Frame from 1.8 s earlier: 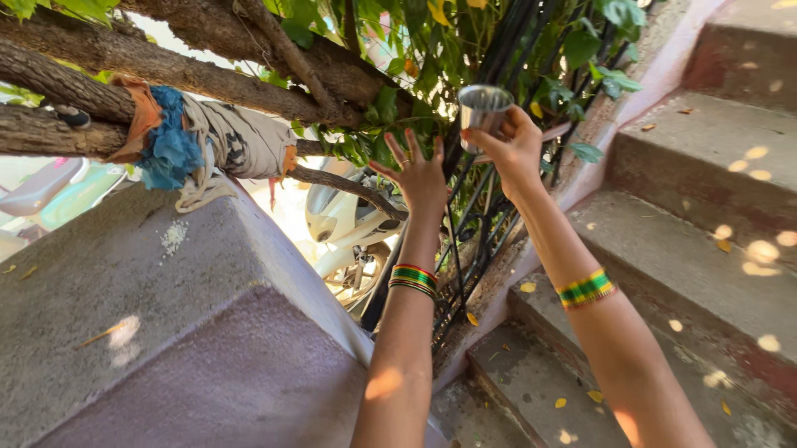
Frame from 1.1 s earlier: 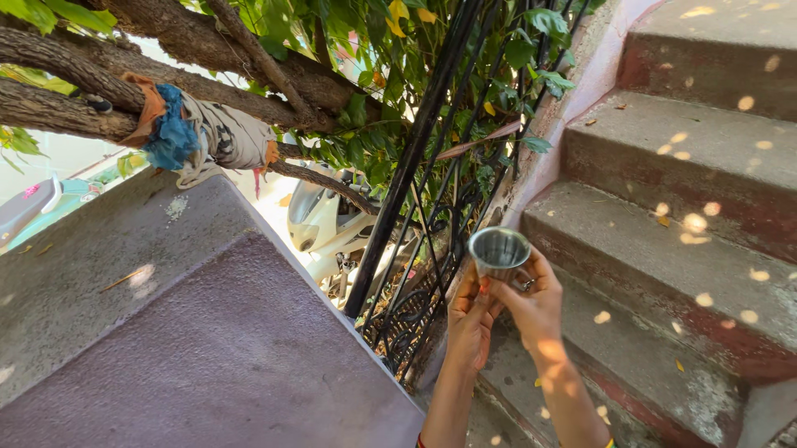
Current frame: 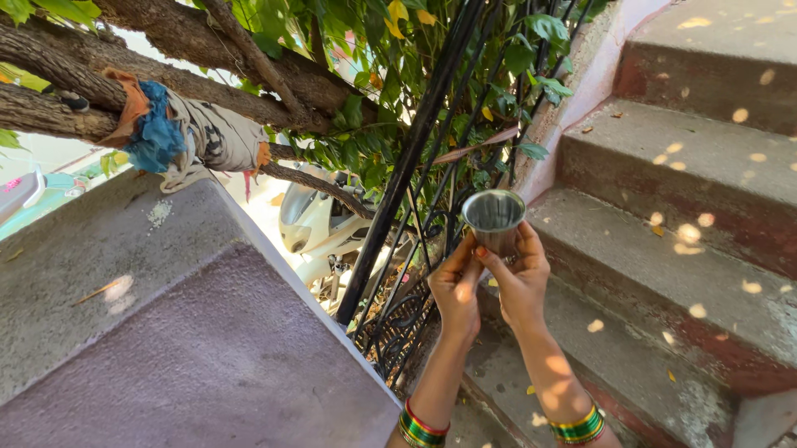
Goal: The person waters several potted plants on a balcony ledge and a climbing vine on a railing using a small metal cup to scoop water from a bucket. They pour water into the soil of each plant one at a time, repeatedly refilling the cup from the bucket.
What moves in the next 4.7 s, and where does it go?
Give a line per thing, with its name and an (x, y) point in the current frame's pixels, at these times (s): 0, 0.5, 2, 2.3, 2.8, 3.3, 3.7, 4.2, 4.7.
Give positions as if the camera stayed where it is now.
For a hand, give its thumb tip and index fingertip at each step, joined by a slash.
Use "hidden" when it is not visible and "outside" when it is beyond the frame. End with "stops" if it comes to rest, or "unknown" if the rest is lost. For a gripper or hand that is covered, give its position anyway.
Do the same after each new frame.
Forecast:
small steel cup: (494, 220) (488, 57) (488, 68) (480, 111) (452, 148) (459, 162) (442, 167) (407, 133) (431, 101)
left hand: (478, 256)/(472, 233) (452, 136)/(447, 100) (443, 159)/(445, 130) (454, 144)/(452, 127) (456, 169)/(448, 148) (436, 169)/(449, 159) (414, 173)/(436, 165) (377, 149)/(376, 132) (387, 165)/(383, 142)
right hand: (483, 254)/(511, 216) (480, 83)/(509, 43) (478, 93)/(502, 63) (477, 134)/(487, 105) (450, 181)/(466, 136) (451, 196)/(482, 154) (427, 196)/(468, 159) (397, 145)/(421, 129) (423, 89)/(440, 101)

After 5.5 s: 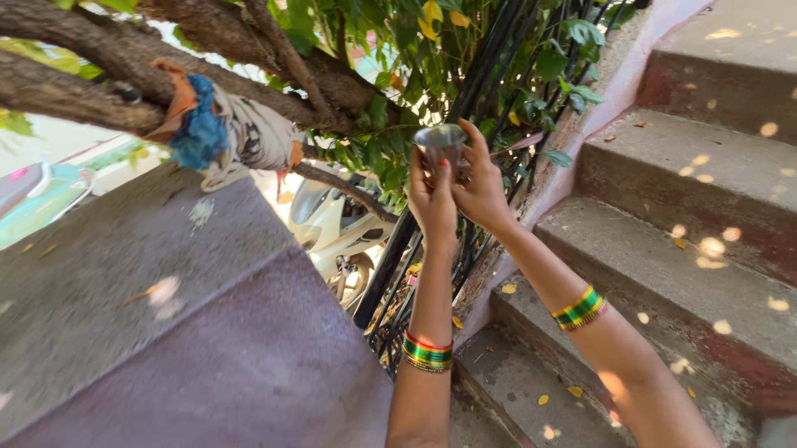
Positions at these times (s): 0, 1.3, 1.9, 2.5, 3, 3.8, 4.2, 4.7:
small steel cup: (440, 149) (242, 414) outside outside outside hidden hidden hidden
left hand: (443, 164)/(419, 146) (258, 440)/(189, 436) outside outside outside unknown
right hand: (443, 175)/(463, 120) (255, 424)/(250, 391) outside outside outside unknown

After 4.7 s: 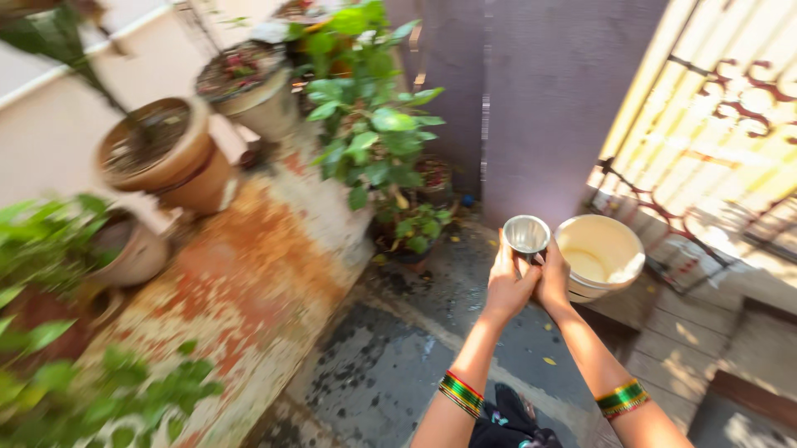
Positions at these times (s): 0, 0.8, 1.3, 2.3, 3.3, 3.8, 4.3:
small steel cup: (527, 239) (638, 197) (607, 249) (610, 245) (521, 130) (372, 185) (241, 277)
left hand: (539, 267)/(500, 226) (637, 219)/(622, 197) (601, 284)/(603, 269) (582, 298)/(586, 284) (490, 146)/(520, 136) (357, 198)/(371, 183) (201, 312)/(203, 299)
right hand: (516, 255)/(534, 234) (627, 212)/(646, 194) (600, 255)/(604, 251) (605, 247)/(608, 248) (533, 134)/(534, 124) (377, 200)/(382, 186) (246, 289)/(254, 276)

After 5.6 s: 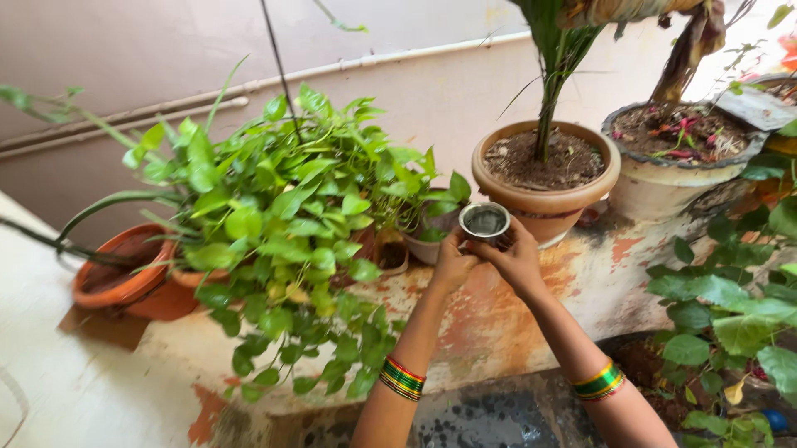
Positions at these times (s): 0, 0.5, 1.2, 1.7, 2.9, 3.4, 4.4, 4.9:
small steel cup: (484, 225) (580, 154) (588, 134) (594, 136) (598, 134) (565, 138) (569, 132) (668, 149)
left hand: (488, 253)/(481, 224) (530, 185)/(519, 162) (527, 190)/(518, 171) (526, 191)/(516, 173) (530, 191)/(519, 175) (531, 190)/(522, 173) (531, 187)/(521, 168) (533, 181)/(525, 166)
right hand: (474, 244)/(485, 213) (563, 168)/(585, 147) (575, 145)/(606, 116) (581, 145)/(614, 118) (576, 140)/(618, 122) (551, 152)/(586, 119) (552, 143)/(586, 120) (643, 157)/(688, 135)

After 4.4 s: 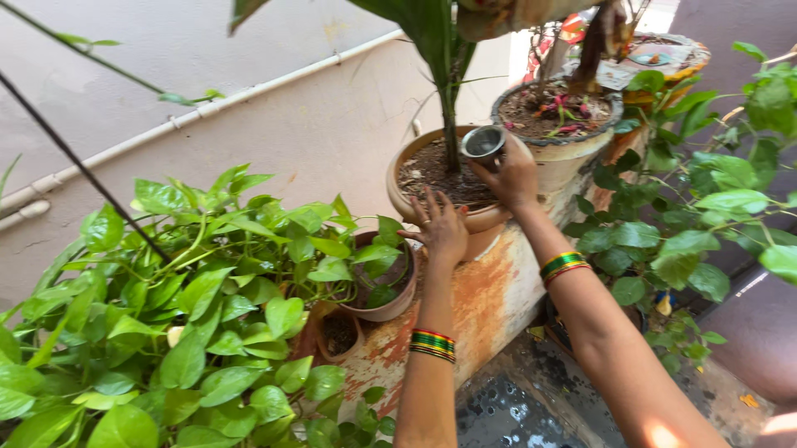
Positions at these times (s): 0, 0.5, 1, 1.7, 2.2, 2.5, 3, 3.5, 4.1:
small steel cup: (483, 147) (574, 139) (626, 97) (606, 51) (598, 39) (601, 37) (618, 38) (623, 53) (668, 33)
left hand: (461, 211)/(440, 193) (462, 205)/(445, 190) (589, 165)/(563, 127) (596, 166)/(559, 126) stops
right hand: (470, 162)/(495, 131) (557, 153)/(585, 122) (613, 114)/(641, 73) (600, 63)/(616, 41) (597, 53)/(609, 18) (596, 54)/(611, 20) (621, 55)/(632, 21) (622, 70)/(636, 35) (648, 45)/(673, 22)

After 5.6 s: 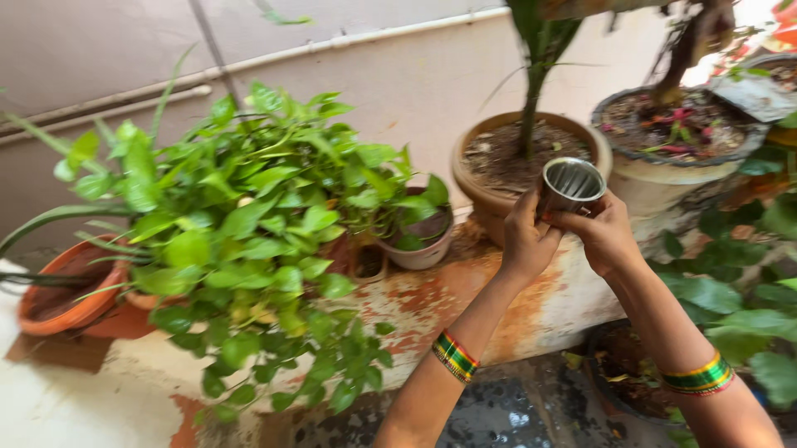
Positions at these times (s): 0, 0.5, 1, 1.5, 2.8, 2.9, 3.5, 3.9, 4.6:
small steel cup: (570, 190) (388, 237) (269, 137) (298, 44) (308, 38) (307, 40) (307, 49) (306, 51) (313, 54)
left hand: (564, 218)/(545, 172) (393, 268)/(357, 224) (293, 210)/(269, 176) (306, 160)/(311, 135) (278, 162)/(295, 141) (280, 164)/(297, 142) (284, 167)/(299, 148) (284, 169)/(298, 149) (294, 171)/(309, 149)
right hand: (554, 217)/(562, 187) (382, 270)/(387, 227) (265, 170)/(288, 125) (306, 64)/(313, 38) (323, 58)/(315, 22) (322, 59)/(313, 23) (323, 65)/(312, 33) (317, 64)/(312, 35) (328, 71)/(317, 37)

